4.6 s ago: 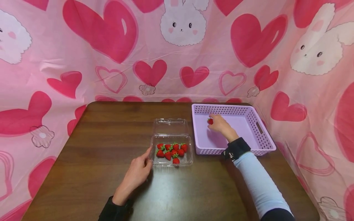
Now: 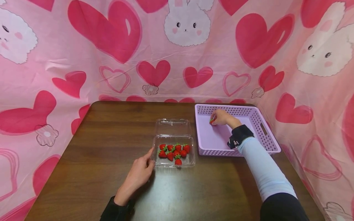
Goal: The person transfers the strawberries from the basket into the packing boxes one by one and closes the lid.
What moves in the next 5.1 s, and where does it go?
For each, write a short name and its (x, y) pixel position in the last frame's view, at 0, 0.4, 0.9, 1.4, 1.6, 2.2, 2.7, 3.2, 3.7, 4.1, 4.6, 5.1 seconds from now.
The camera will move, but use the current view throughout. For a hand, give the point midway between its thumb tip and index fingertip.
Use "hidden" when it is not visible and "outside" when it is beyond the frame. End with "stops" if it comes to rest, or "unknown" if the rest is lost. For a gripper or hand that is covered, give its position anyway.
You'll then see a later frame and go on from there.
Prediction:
red strawberry: (212, 123) (213, 123) (214, 124) (213, 124) (213, 124) (212, 124) (211, 126) (211, 130) (211, 132) (210, 137) (207, 139) (200, 145)
right hand: (213, 123) (213, 122) (214, 123) (213, 124) (213, 123) (212, 124) (212, 126) (212, 131) (212, 134) (211, 138) (208, 141) (200, 147)

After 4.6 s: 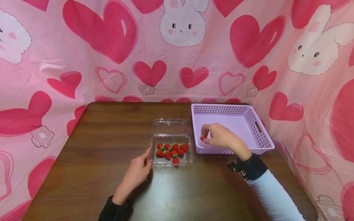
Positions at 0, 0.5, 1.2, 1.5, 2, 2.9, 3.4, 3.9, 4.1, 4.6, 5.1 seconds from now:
red strawberry: (204, 138) (197, 143) (185, 155) (184, 156) (181, 158) (175, 158) stops
clear plastic clamshell box: (171, 145) (171, 145) (171, 145) (171, 145) (171, 145) (171, 145) (170, 146) (167, 145) (165, 145) (162, 145) (161, 145)
left hand: (151, 156) (150, 155) (150, 155) (150, 155) (150, 155) (147, 142) (150, 143) (147, 144) (145, 144) (141, 141) (142, 136)
right hand: (204, 140) (196, 145) (183, 158) (181, 159) (179, 161) (183, 151) (185, 154) (179, 154) (177, 153) (178, 144) (180, 135)

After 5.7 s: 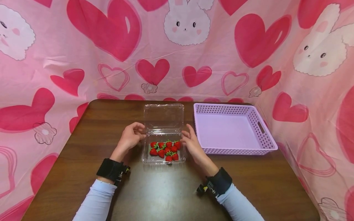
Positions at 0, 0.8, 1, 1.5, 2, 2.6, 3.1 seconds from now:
clear plastic clamshell box: (164, 141) (164, 146) (164, 148) stops
left hand: (143, 133) (138, 130) (138, 136) (142, 149) (143, 154) stops
right hand: (184, 132) (188, 130) (188, 135) (186, 146) (184, 154) stops

